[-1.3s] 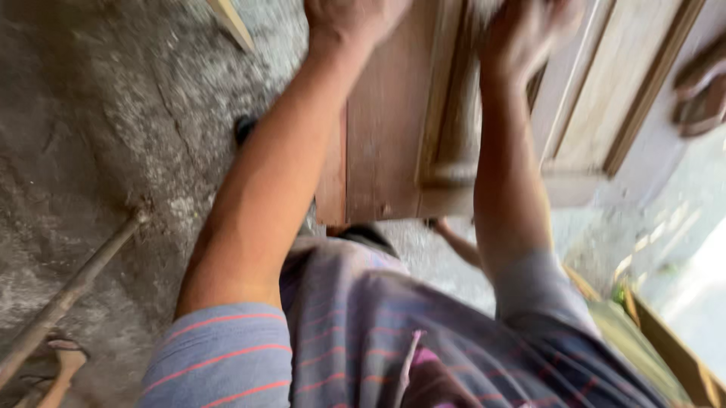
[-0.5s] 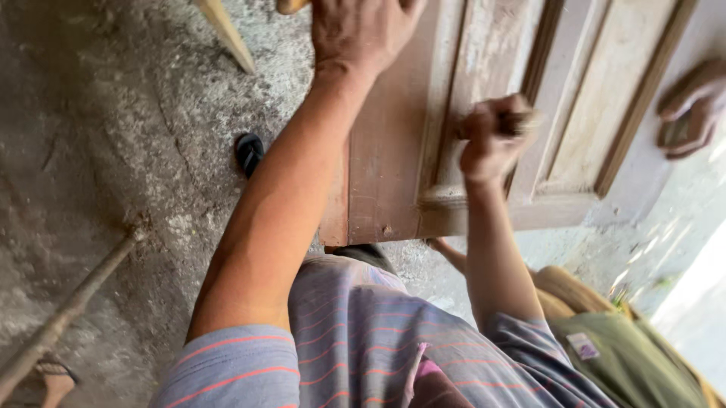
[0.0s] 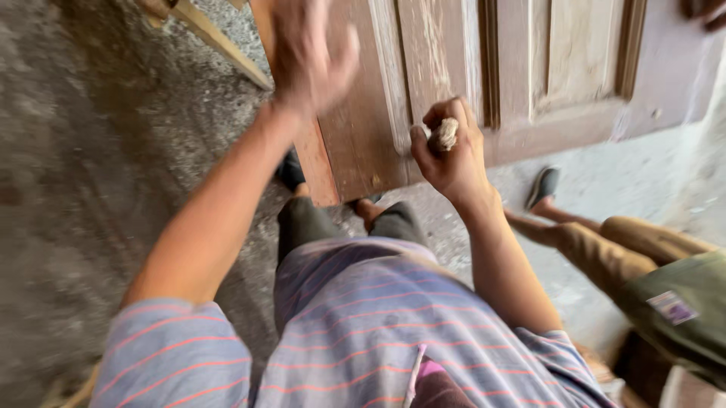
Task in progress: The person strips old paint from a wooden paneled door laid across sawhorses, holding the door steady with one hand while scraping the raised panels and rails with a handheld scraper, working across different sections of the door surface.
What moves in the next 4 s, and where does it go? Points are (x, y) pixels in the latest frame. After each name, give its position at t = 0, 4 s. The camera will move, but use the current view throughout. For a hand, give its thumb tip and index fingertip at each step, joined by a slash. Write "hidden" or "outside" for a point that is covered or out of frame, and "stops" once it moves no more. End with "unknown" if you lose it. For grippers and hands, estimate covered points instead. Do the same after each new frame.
wooden-handled scraper: (445, 135) (384, 7)
right hand: (420, 131)/(434, 120) (486, 70)/(510, 65)

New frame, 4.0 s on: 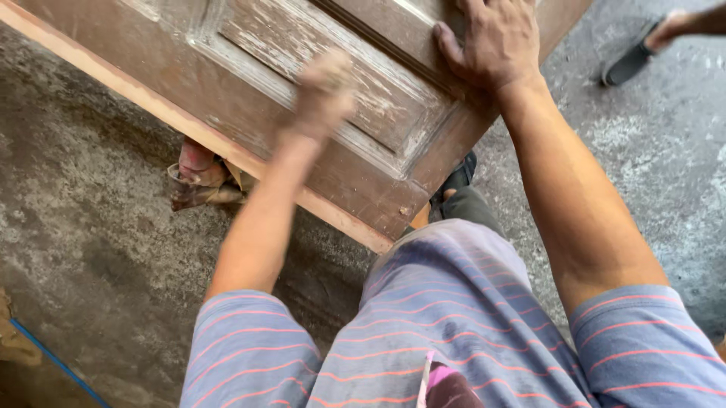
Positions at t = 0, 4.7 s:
wooden-handled scraper: (331, 77) (271, 40)
left hand: (345, 63)/(345, 77) (300, 35)/(301, 46)
right hand: (445, 29)/(464, 2) (471, 37)/(483, 5)

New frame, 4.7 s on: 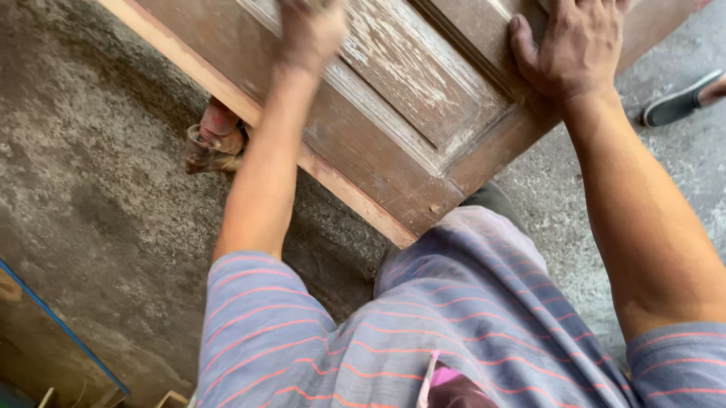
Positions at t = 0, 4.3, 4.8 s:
wooden-handled scraper: (313, 5) (351, 35) (422, 109)
left hand: (345, 3)/(344, 15) (403, 52)/(409, 65) (428, 87)/(431, 95)

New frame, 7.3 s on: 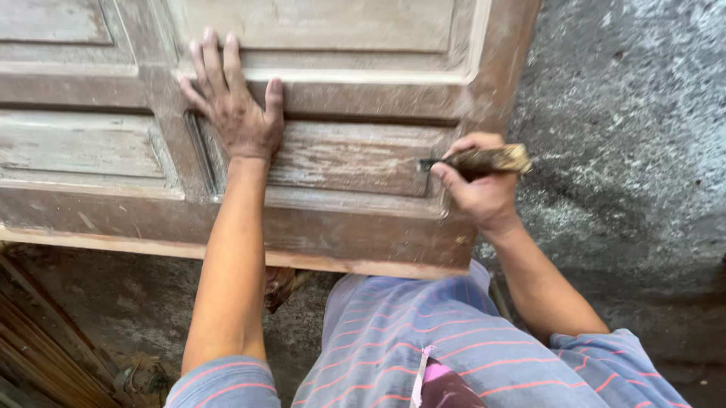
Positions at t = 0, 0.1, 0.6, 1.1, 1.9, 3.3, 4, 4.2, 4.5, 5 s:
wooden-handled scraper: (482, 161) (486, 159) (462, 183) (469, 181) (434, 147) (406, 146) (351, 153) (436, 145) (440, 155) (332, 181)
left hand: (278, 76)/(230, 37) (282, 71)/(233, 30) (306, 45)/(252, 7) (311, 47)/(255, 1) (316, 39)/outside (314, 40)/outside (306, 38)/outside (307, 38)/outside (302, 45)/outside (301, 43)/outside
right hand: (434, 171)/(456, 151) (438, 170)/(462, 152) (434, 170)/(441, 170) (415, 150)/(413, 159) (410, 134)/(413, 141) (395, 143)/(398, 153) (379, 150)/(377, 156) (393, 143)/(393, 153) (402, 141)/(400, 150) (353, 174)/(356, 174)

